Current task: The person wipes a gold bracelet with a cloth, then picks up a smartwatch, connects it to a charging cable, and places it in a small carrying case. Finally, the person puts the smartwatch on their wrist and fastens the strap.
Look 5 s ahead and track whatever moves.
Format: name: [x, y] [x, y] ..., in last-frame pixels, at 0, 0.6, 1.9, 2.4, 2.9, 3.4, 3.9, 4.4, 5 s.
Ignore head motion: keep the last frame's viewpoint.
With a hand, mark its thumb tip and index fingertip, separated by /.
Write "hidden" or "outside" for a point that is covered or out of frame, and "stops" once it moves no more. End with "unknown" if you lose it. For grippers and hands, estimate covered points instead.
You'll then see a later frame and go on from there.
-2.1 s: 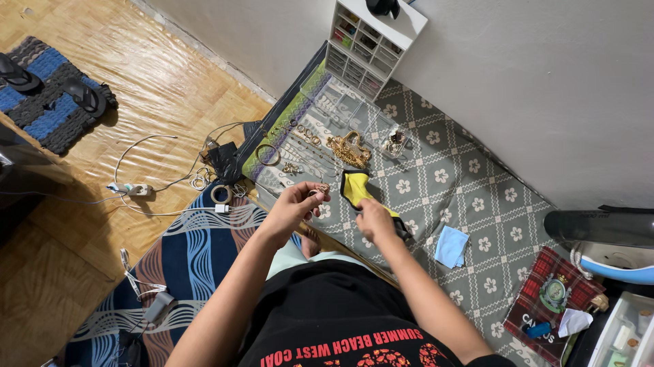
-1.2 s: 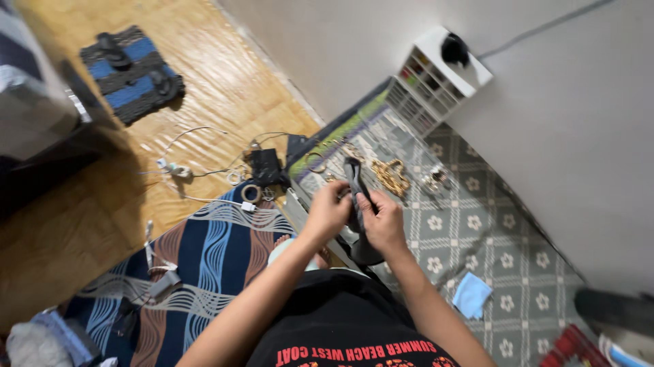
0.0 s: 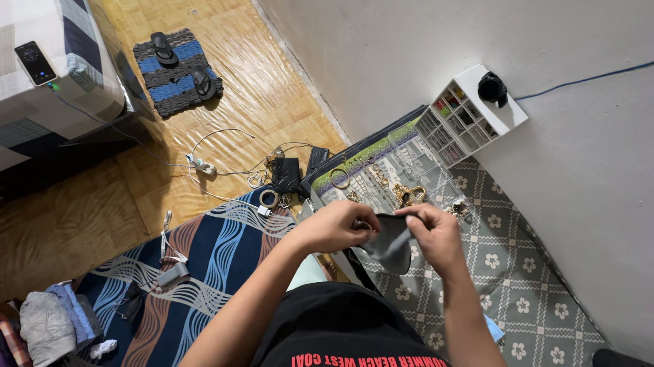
rose-gold bracelet watch: [361, 224] [371, 214] [349, 210] [366, 221] [354, 220] [345, 214] [352, 215] [360, 218] [365, 214]
gray and yellow cloth: [389, 242] [368, 248] [357, 238] [369, 229] [353, 201] [328, 195] [372, 194] [375, 201] [379, 196]
left hand: [371, 236]/[378, 229] [378, 227]/[375, 209] [359, 213]/[359, 206] [373, 224]/[374, 212] [359, 225]/[357, 211] [349, 215]/[349, 204] [359, 216]/[360, 207] [366, 223]/[367, 215] [367, 216]/[368, 208]
right hand: [409, 218]/[416, 232] [392, 219]/[379, 218] [383, 226]/[377, 223] [381, 226]/[374, 222] [378, 202]/[365, 204] [368, 195]/[366, 196] [389, 204]/[380, 209] [386, 209]/[386, 209] [400, 205]/[391, 207]

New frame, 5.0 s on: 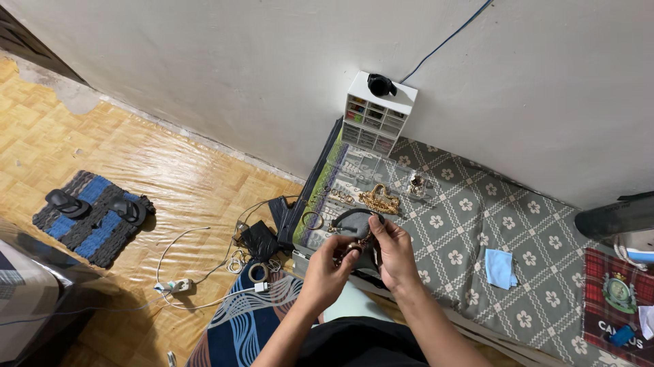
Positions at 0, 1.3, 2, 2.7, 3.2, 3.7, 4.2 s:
rose-gold bracelet watch: [354, 248] [390, 232] [371, 251] [350, 271] [334, 259] [341, 257] [338, 248]
gray and yellow cloth: [355, 224] [381, 225] [362, 257] [360, 253] [356, 270] [344, 287] [349, 286]
left hand: [357, 251]/[353, 241] [543, 257]/[564, 226] [373, 285]/[369, 258] [363, 280]/[350, 272] [327, 260]/[332, 258] [335, 256]/[340, 252] [330, 249]/[323, 239]
right hand: [375, 221]/[369, 226] [412, 198]/[410, 211] [385, 243]/[375, 250] [376, 244]/[374, 242] [384, 245]/[371, 247] [341, 273]/[339, 281] [355, 268]/[349, 268]

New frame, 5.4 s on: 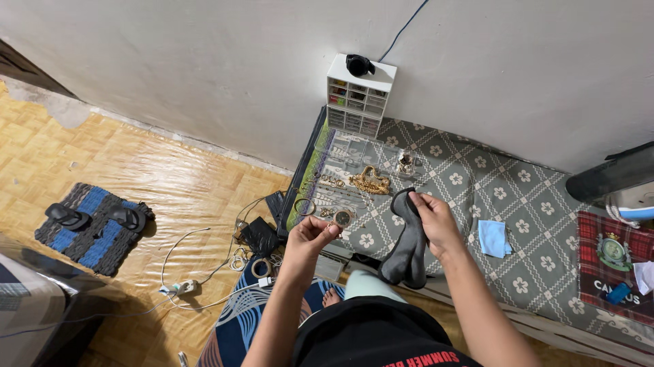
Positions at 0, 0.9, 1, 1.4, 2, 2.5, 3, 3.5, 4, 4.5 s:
rose-gold bracelet watch: [342, 217] hidden hidden hidden hidden hidden hidden [342, 199] [348, 210] [343, 211]
gray and yellow cloth: [407, 240] [348, 213] [348, 210] [355, 213] [359, 208] [350, 210] [351, 224] [358, 248] [355, 249] [352, 249]
left hand: [335, 228]/[330, 228] [333, 219]/[331, 210] [333, 217]/[331, 208] [334, 215]/[333, 204] [345, 215]/[342, 207] [339, 213]/[337, 202] [337, 212]/[335, 201] [339, 213]/[338, 206] [347, 222]/[349, 218] [345, 223]/[347, 220]
right hand: [412, 193]/[403, 200] [348, 212]/[335, 193] [349, 216]/[334, 196] [352, 220]/[336, 202] [364, 215]/[351, 194] [360, 220]/[341, 199] [357, 217]/[343, 200] [366, 208]/[355, 208] [356, 196]/[342, 210] [345, 212]/[340, 217]

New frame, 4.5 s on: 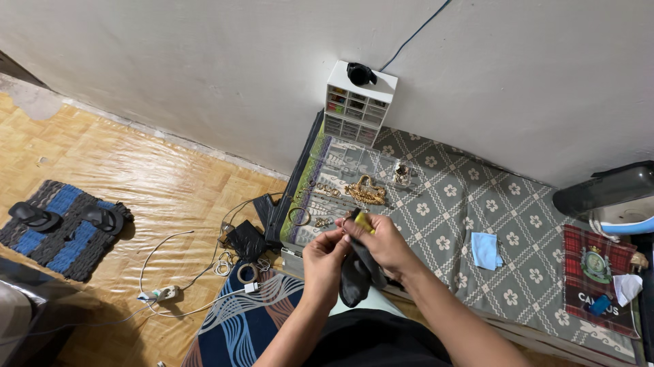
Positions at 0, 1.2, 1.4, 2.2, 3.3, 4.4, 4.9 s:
rose-gold bracelet watch: [346, 224] [371, 221] [362, 221] [367, 231] [359, 232] [372, 223] [366, 225]
gray and yellow cloth: [357, 265] [388, 260] [387, 261] [390, 245] [417, 246] [385, 265] [384, 260]
left hand: [349, 237]/[351, 234] [373, 235]/[373, 232] [365, 235]/[363, 231] [377, 234]/[378, 235] [363, 233]/[361, 235] [370, 229]/[370, 222] [366, 230]/[367, 224]
right hand: [350, 226]/[344, 231] [403, 210]/[383, 220] [404, 222]/[391, 226] [385, 229]/[371, 220] [407, 228]/[407, 236] [388, 224]/[376, 230] [379, 229]/[371, 234]

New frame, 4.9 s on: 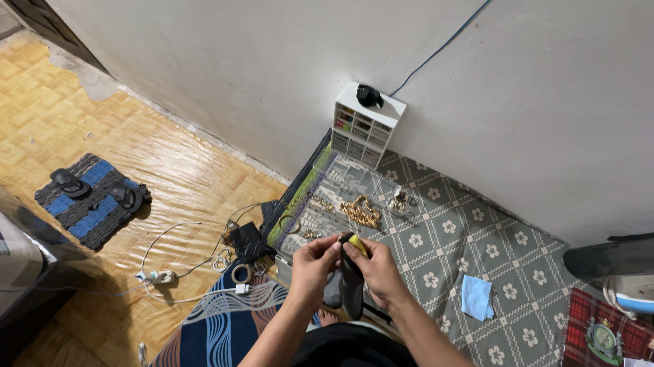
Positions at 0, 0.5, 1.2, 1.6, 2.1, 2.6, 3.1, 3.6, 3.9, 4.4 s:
rose-gold bracelet watch: [340, 241] [340, 238] [344, 244] [344, 240] [347, 234] [336, 245] [345, 235] [350, 233] [361, 241] [349, 250]
gray and yellow cloth: [347, 277] [341, 285] [350, 276] [350, 278] [344, 277] [340, 277] [347, 273] [355, 276] [363, 283] [351, 291]
left hand: [338, 245]/[342, 239] [331, 241]/[332, 233] [339, 244]/[349, 255] [344, 245]/[347, 258] [337, 247]/[348, 251] [329, 237]/[340, 252] [335, 239]/[347, 247] [347, 244]/[346, 229] [357, 255]/[351, 239] [351, 253]/[347, 232]
right hand: [349, 246]/[341, 249] [357, 240]/[347, 240] [354, 236]/[343, 242] [354, 238]/[346, 243] [349, 242]/[341, 240] [346, 236]/[336, 231] [370, 226]/[355, 231] [358, 248]/[353, 241] [362, 244]/[353, 240] [354, 255]/[352, 267]

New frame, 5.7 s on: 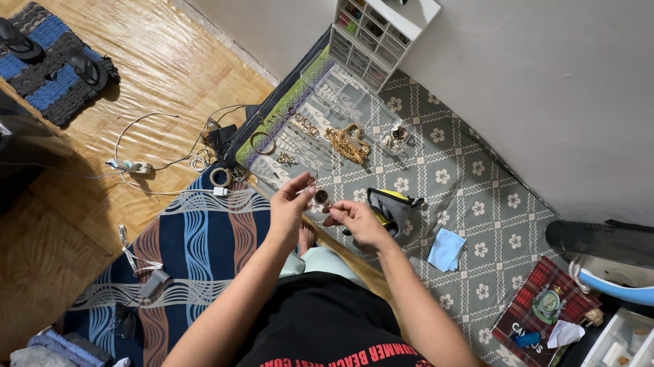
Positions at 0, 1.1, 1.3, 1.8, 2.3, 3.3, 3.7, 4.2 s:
rose-gold bracelet watch: [321, 196] [320, 117] [318, 117] [317, 118] [315, 107] [321, 113] stops
black smartwatch: outside outside outside outside outside [338, 133] [331, 190] [333, 201]
left hand: [312, 192]/[308, 178] [296, 106]/[293, 98] [295, 103]/[291, 99] [293, 105]/[289, 98] [319, 111]/[317, 106] [328, 136]/[334, 123] [321, 183]/[326, 169] [334, 198]/[331, 183]
right hand: [330, 211]/[325, 213] [339, 124]/[340, 121] [338, 126]/[343, 126] [336, 130]/[342, 130] [376, 24]/[388, 5] [360, 127]/[345, 126] [352, 173]/[335, 186] [353, 195]/[343, 180]

